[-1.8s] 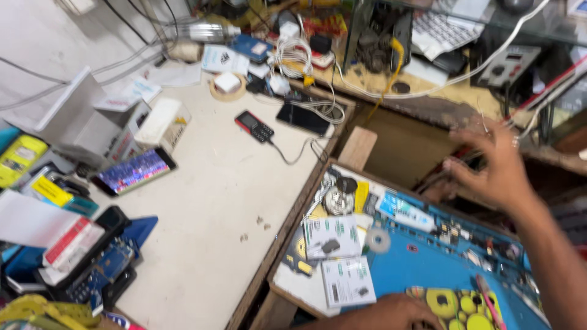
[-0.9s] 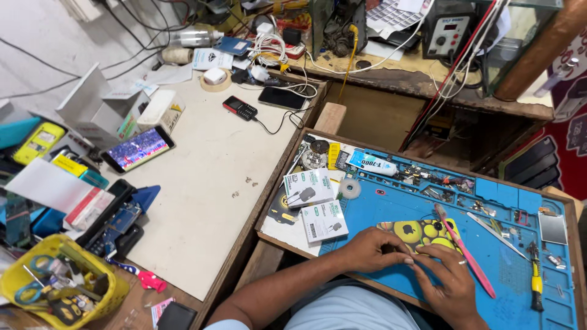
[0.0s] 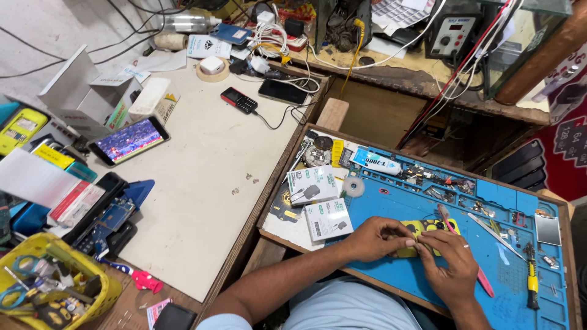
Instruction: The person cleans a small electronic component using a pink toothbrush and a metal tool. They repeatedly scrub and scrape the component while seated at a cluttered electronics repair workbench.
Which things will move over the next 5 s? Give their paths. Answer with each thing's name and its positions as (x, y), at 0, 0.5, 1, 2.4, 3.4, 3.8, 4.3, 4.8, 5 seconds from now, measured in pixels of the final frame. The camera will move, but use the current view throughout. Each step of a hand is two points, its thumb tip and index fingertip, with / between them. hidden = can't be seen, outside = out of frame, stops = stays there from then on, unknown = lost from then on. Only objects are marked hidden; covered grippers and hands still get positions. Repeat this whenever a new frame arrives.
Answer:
slim metal scraping tool: (493, 235) (493, 235) (493, 235) (492, 222) (447, 271) (453, 266) (443, 273) (435, 258) (436, 256)
small electronic component: (415, 239) (413, 238) (416, 235) (413, 231) (427, 222) (425, 219) (421, 221) stops
left hand: (411, 242)/(413, 241) (411, 242)/(410, 243) (413, 239)/(414, 240) (409, 234)/(411, 229) (421, 221)/(428, 220) (419, 219)/(419, 215) (413, 220)/(415, 218) (410, 222)/(413, 222) (410, 223)/(414, 222)
right hand: (418, 245)/(422, 238) (413, 247)/(418, 239) (420, 244)/(423, 236) (511, 242)/(512, 237) (441, 246)/(445, 241) (443, 242)/(445, 237) (429, 248)/(429, 241) (426, 252)/(430, 243) (427, 253)/(431, 244)

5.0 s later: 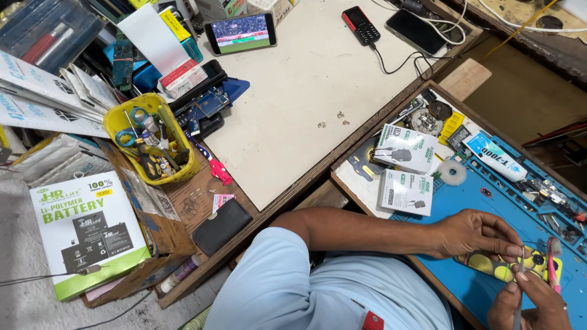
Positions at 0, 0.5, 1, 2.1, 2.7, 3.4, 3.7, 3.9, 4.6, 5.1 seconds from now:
slim metal scraping tool: (520, 296) (523, 286) (525, 281) (525, 284) (526, 287) (528, 288) (525, 291) (529, 297) (564, 309) (562, 310)
small electronic component: (523, 250) (523, 250) (523, 248) (523, 250) (523, 251) (522, 250) (521, 251) (523, 249) (534, 255) (531, 257)
left hand: (511, 248)/(514, 249) (510, 249)/(512, 249) (510, 247)/(515, 246) (511, 249)/(513, 248) (510, 249)/(511, 247) (508, 247)/(511, 246) (508, 248)/(510, 247) (512, 245)/(514, 244) (524, 252)/(534, 247) (523, 253)/(531, 249)
right hand: (512, 287)/(522, 282) (508, 285)/(509, 259) (511, 285)/(513, 259) (515, 284)/(520, 272) (522, 285)/(530, 277) (518, 285)/(524, 275) (517, 285)/(527, 279) (520, 282)/(524, 274) (546, 290)/(551, 284) (541, 289)/(547, 285)

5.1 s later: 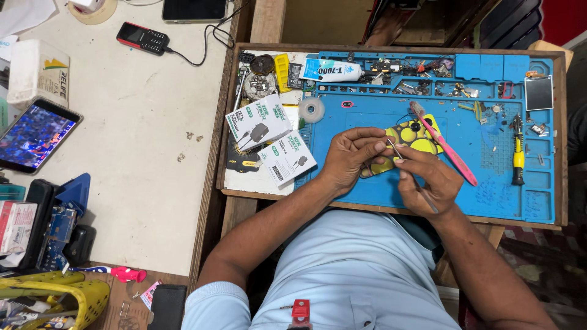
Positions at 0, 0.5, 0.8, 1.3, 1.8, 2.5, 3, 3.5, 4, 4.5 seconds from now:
slim metal scraping tool: (415, 178) (414, 182) (416, 185) (417, 186) (417, 188) (411, 192) (408, 191) (410, 188) stops
right hand: (402, 167)/(401, 161) (402, 170)/(401, 164) (403, 173)/(402, 169) (403, 174)/(401, 170) (407, 177)/(404, 172) (398, 179)/(395, 173) (392, 178)/(394, 168) (394, 175)/(395, 166) stops

